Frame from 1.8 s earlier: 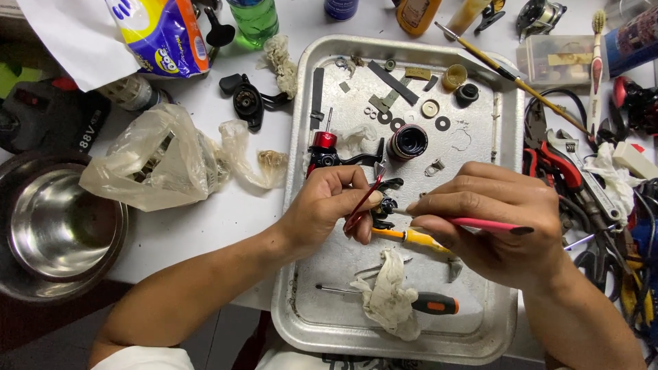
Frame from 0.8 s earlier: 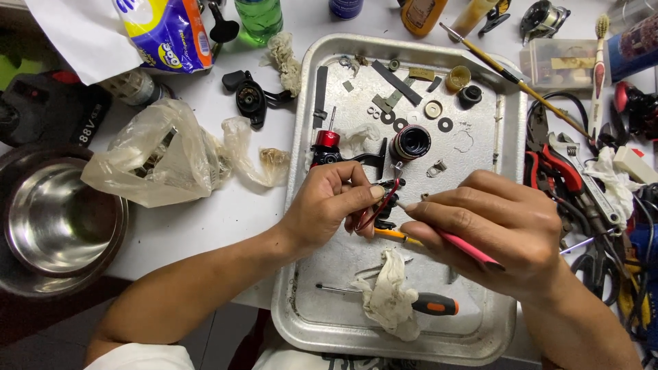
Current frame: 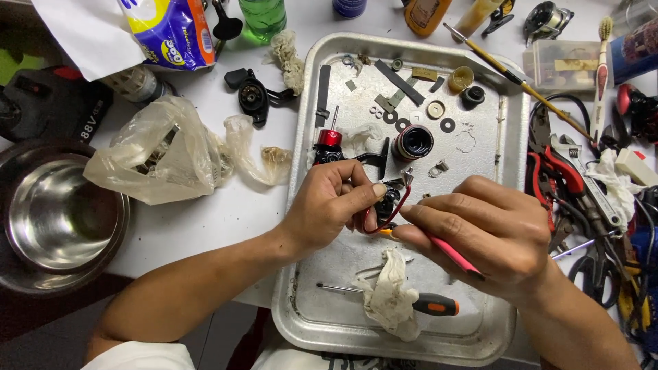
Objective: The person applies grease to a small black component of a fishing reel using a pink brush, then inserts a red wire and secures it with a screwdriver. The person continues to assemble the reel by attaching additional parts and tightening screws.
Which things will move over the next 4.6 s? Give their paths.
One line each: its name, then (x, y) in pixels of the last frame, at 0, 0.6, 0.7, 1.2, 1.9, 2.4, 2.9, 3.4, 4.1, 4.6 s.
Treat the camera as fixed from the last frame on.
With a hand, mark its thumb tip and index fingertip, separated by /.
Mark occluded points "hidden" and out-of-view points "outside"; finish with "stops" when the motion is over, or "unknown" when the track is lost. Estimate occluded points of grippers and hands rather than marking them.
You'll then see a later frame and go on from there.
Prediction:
pink brush: (442, 245) (474, 223) (467, 223) (485, 217) (493, 206) (497, 210) (496, 212) (503, 219) (526, 213) (581, 174)
red bail wire with black arm: (391, 219) (392, 233) (392, 240) (383, 256) (377, 258) (372, 255) (367, 251) (368, 246) (369, 250) (363, 236)
left hand: (386, 188)/(370, 203) (387, 193)/(375, 203) (387, 194)/(375, 204) (394, 207)/(378, 212) (397, 212)/(383, 217) (397, 212)/(383, 217) (395, 210)/(380, 217) (397, 207)/(377, 215) (396, 212)/(383, 217) (397, 208)/(393, 210)
right hand: (395, 230)/(408, 213) (418, 218)/(425, 207) (414, 221)/(421, 210) (438, 221)/(426, 213) (444, 216)/(432, 217) (444, 222)/(426, 217) (443, 224)/(429, 221) (444, 224)/(435, 221) (470, 215)/(453, 213) (507, 162)/(491, 149)

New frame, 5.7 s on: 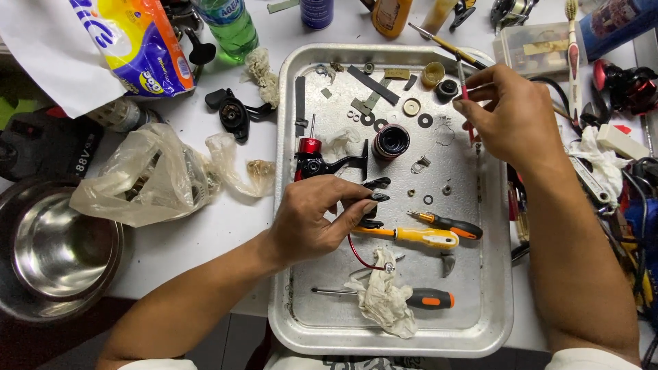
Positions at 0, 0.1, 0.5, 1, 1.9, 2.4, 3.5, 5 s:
pink brush: (466, 100) (459, 101) (446, 106) (442, 110) stops
red bail wire with black arm: (355, 252) (354, 252) (354, 252) (355, 252) (333, 227) (323, 230) (375, 200) (470, 125)
left hand: (370, 205)/(368, 195) (371, 206)/(369, 196) (369, 202)/(372, 194) (368, 202)/(370, 193) (358, 188)/(360, 186) (355, 187)/(360, 189) (351, 172)/(356, 177) (371, 237)/(378, 181)
right hand: (456, 106)/(466, 89) (451, 107)/(462, 94) (444, 112)/(452, 113) (441, 110)/(452, 118) (446, 96)/(464, 108) (378, 196)/(360, 171) (415, 202)/(409, 187) (472, 186)/(469, 175)

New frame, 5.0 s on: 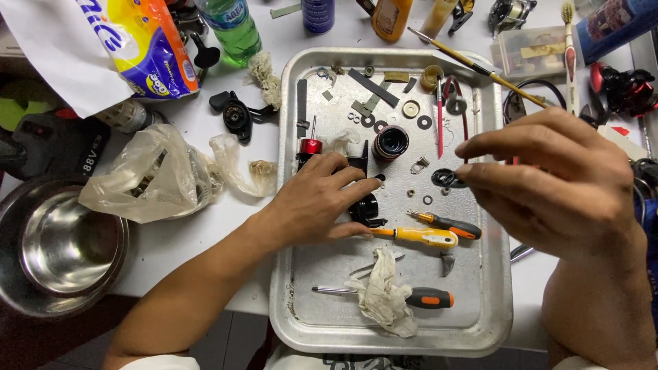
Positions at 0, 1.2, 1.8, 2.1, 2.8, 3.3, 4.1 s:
red bail wire with black arm: (464, 123) (444, 134) (396, 146) (397, 144) (392, 149) (395, 151) (393, 160)
black reel rotor: (364, 207) (357, 173) (350, 172) (351, 174) (351, 175) (345, 179) (345, 178)
left hand: (370, 236)/(377, 181) (361, 205)/(355, 138) (368, 207)/(347, 124) (370, 211)/(347, 129) (367, 207)/(350, 130) (362, 209)/(349, 134) (362, 215)/(344, 133)
right hand: (466, 183)/(463, 171) (431, 188)/(434, 180) (388, 201)/(390, 190) (386, 202)/(389, 190) (386, 199)/(387, 188) (378, 206)/(378, 192) (384, 216)/(379, 194)

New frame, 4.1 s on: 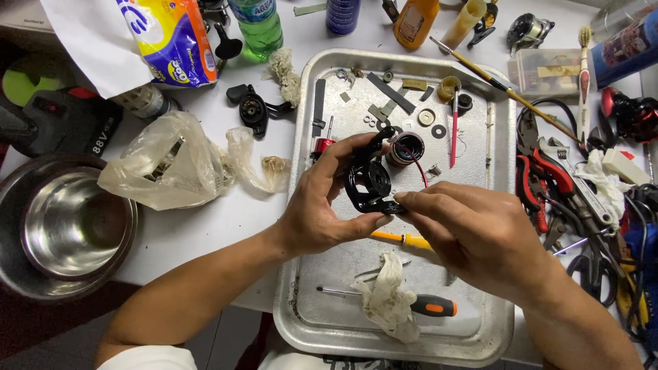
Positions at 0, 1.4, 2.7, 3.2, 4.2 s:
red bail wire with black arm: (419, 166) (411, 169) (411, 285) (415, 293) (411, 164)
black reel rotor: (369, 181) (369, 179) (374, 227) (378, 243) (373, 176)
left hand: (383, 219)/(371, 135) (385, 213)/(376, 139) (354, 251)/(389, 212) (364, 269)/(398, 226) (381, 201)/(381, 165)
right hand: (406, 221)/(403, 199) (406, 212)/(413, 206) (432, 200)/(408, 201) (415, 199)/(412, 215) (397, 200)/(398, 182)

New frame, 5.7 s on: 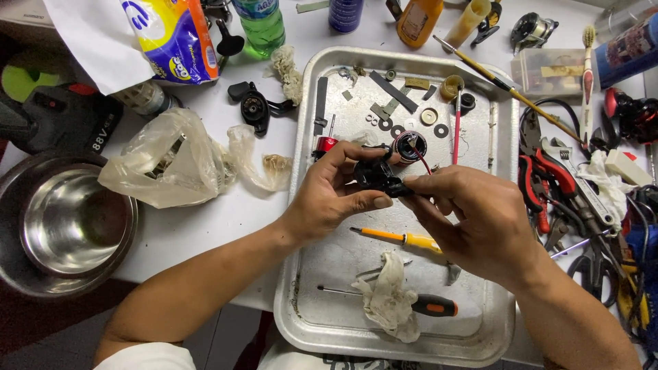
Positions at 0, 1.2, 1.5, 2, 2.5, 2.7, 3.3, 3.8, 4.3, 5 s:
red bail wire with black arm: (423, 160) (410, 158) (405, 160) (421, 156) (427, 157) (428, 156) (408, 159) (401, 162) (423, 159) (428, 163)
left hand: (385, 200)/(382, 157) (383, 204)/(375, 153) (383, 202)/(372, 151) (387, 206)/(377, 153) (391, 217)/(386, 160) (391, 216)/(386, 163) (382, 203)/(372, 154) (379, 200)/(371, 155) (388, 211)/(384, 166) (393, 217)/(392, 172)
right hand: (408, 198)/(410, 185) (408, 199)/(418, 176) (407, 201)/(420, 173) (409, 198)/(411, 182) (415, 207)/(409, 192) (415, 207)/(410, 192) (401, 196)/(405, 184) (401, 200)/(401, 191) (407, 206)/(398, 192) (411, 207)/(409, 201)

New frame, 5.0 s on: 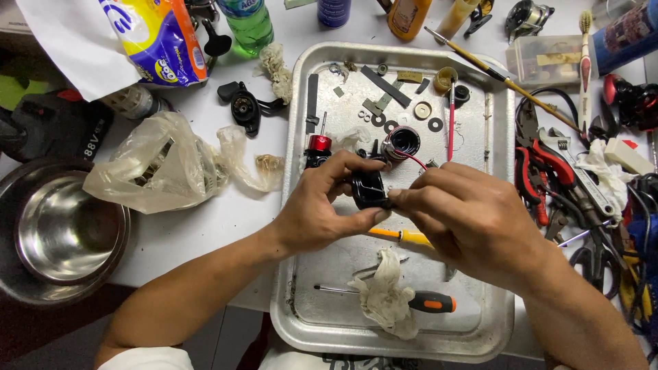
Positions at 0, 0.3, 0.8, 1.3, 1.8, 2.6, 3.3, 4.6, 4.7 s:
red bail wire with black arm: (416, 160) (394, 163) (394, 163) (396, 194) (400, 158) (396, 165) (379, 169) (416, 157) (414, 159)
black reel rotor: (369, 186) (357, 176) (357, 175) (349, 167) (355, 170) (348, 166) (337, 154) (371, 195) (370, 199)
left hand: (383, 216)/(381, 170) (369, 200)/(361, 157) (365, 199)/(360, 159) (352, 181)/(351, 152) (365, 190)/(360, 156) (350, 182)/(350, 151) (329, 159)/(331, 139) (388, 220)/(380, 188) (388, 223)/(382, 195)
right hand: (400, 206)/(397, 199) (386, 196)/(393, 195) (386, 200)/(390, 192) (391, 206)/(401, 163) (397, 185)/(383, 164) (382, 214)/(375, 172) (419, 179)/(434, 138) (386, 220)/(380, 192) (384, 233)/(376, 198)

